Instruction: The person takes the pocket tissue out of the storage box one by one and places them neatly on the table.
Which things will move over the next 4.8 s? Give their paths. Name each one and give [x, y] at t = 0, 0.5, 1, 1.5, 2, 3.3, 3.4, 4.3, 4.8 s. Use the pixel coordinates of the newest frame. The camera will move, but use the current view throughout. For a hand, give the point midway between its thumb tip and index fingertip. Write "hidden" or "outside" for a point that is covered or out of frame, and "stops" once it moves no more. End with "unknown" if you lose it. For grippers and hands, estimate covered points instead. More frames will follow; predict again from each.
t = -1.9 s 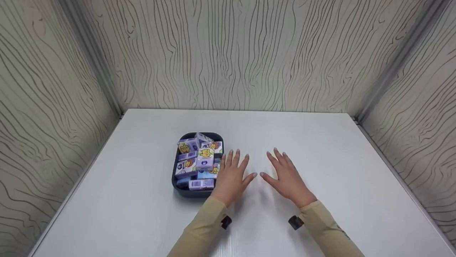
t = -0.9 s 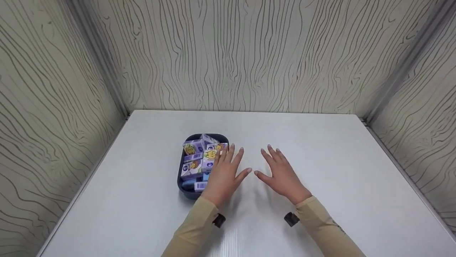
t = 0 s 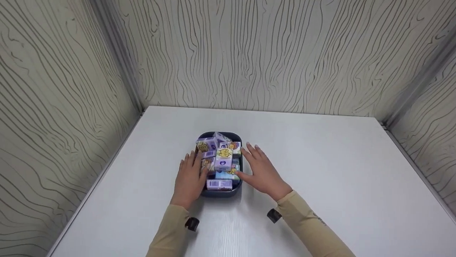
purple tissue pack with yellow cartoon: [224, 158] [224, 158] [223, 157] [225, 155] [248, 142] [259, 155] [258, 153] stops
left hand: [210, 165] [199, 168] stops
right hand: [244, 166] [230, 166] [226, 165] [228, 163] [250, 150] [264, 163] [264, 162] [259, 158] [239, 170]

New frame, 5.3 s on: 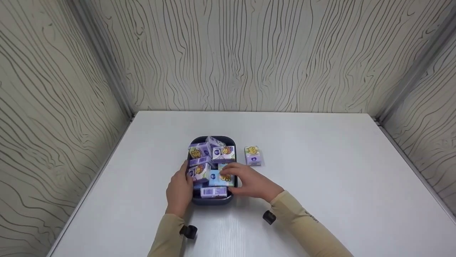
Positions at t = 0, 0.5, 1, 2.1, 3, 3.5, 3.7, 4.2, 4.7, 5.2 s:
light blue tissue pack: [221, 178] [221, 177] [235, 159] [273, 154] [265, 155] stops
right hand: [229, 188] [229, 187] [244, 168] [279, 165] [272, 165] [263, 164] [250, 168] [222, 195] stops

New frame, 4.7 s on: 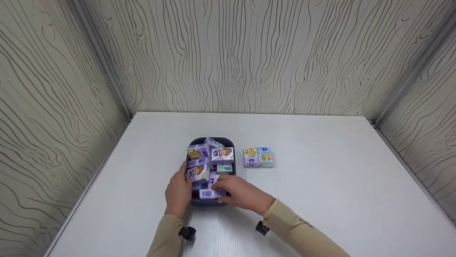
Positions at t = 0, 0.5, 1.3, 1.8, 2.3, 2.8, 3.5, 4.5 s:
purple tissue pack with orange cartoon: [212, 193] [212, 193] [256, 153] [284, 155] [287, 158] [282, 158] stops
right hand: [221, 201] [221, 199] [266, 158] [296, 160] [298, 164] [293, 164] [290, 164] [227, 184]

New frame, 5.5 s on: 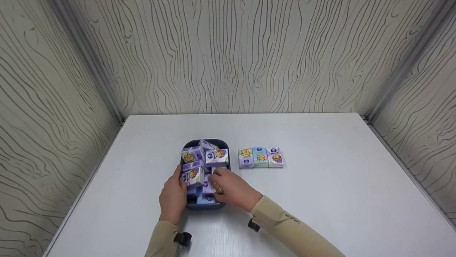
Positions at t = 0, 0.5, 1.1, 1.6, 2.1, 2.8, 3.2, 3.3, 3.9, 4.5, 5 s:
purple tissue pack with yellow cartoon: [214, 184] [215, 180] [233, 165] [269, 153] [289, 151] [289, 155] stops
right hand: [217, 193] [219, 189] [238, 172] [272, 160] [294, 159] [294, 160] [294, 160] [294, 161] [262, 158] [211, 179] [201, 184]

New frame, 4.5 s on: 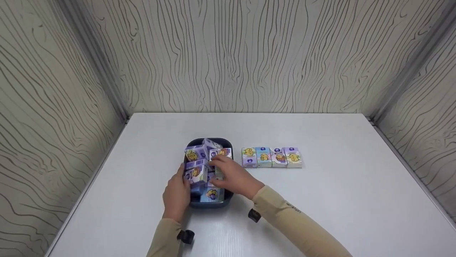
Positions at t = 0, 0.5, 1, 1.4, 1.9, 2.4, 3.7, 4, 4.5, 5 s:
purple tissue pack with orange cartoon: [196, 175] [196, 175] [197, 176] [202, 175] [211, 168] [229, 158] [313, 153] [314, 158] [309, 157] [307, 157]
right hand: [215, 178] [205, 183] [207, 184] [212, 183] [222, 177] [241, 167] [321, 161] [320, 167] [316, 168] [314, 168]

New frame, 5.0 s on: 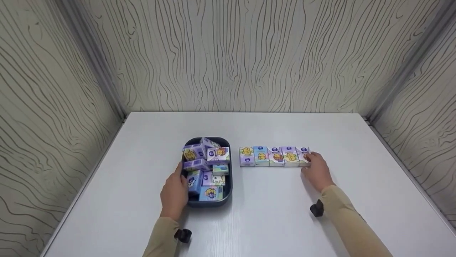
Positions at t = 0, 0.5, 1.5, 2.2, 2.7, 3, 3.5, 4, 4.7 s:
purple tissue pack with orange cartoon: [218, 154] [218, 154] [217, 155] [218, 156] [244, 165] [261, 179] [264, 184] [263, 186] [252, 182]
right hand: [311, 167] [302, 163] [228, 162] [228, 164] [253, 174] [269, 189] [271, 195] [270, 201] [259, 192]

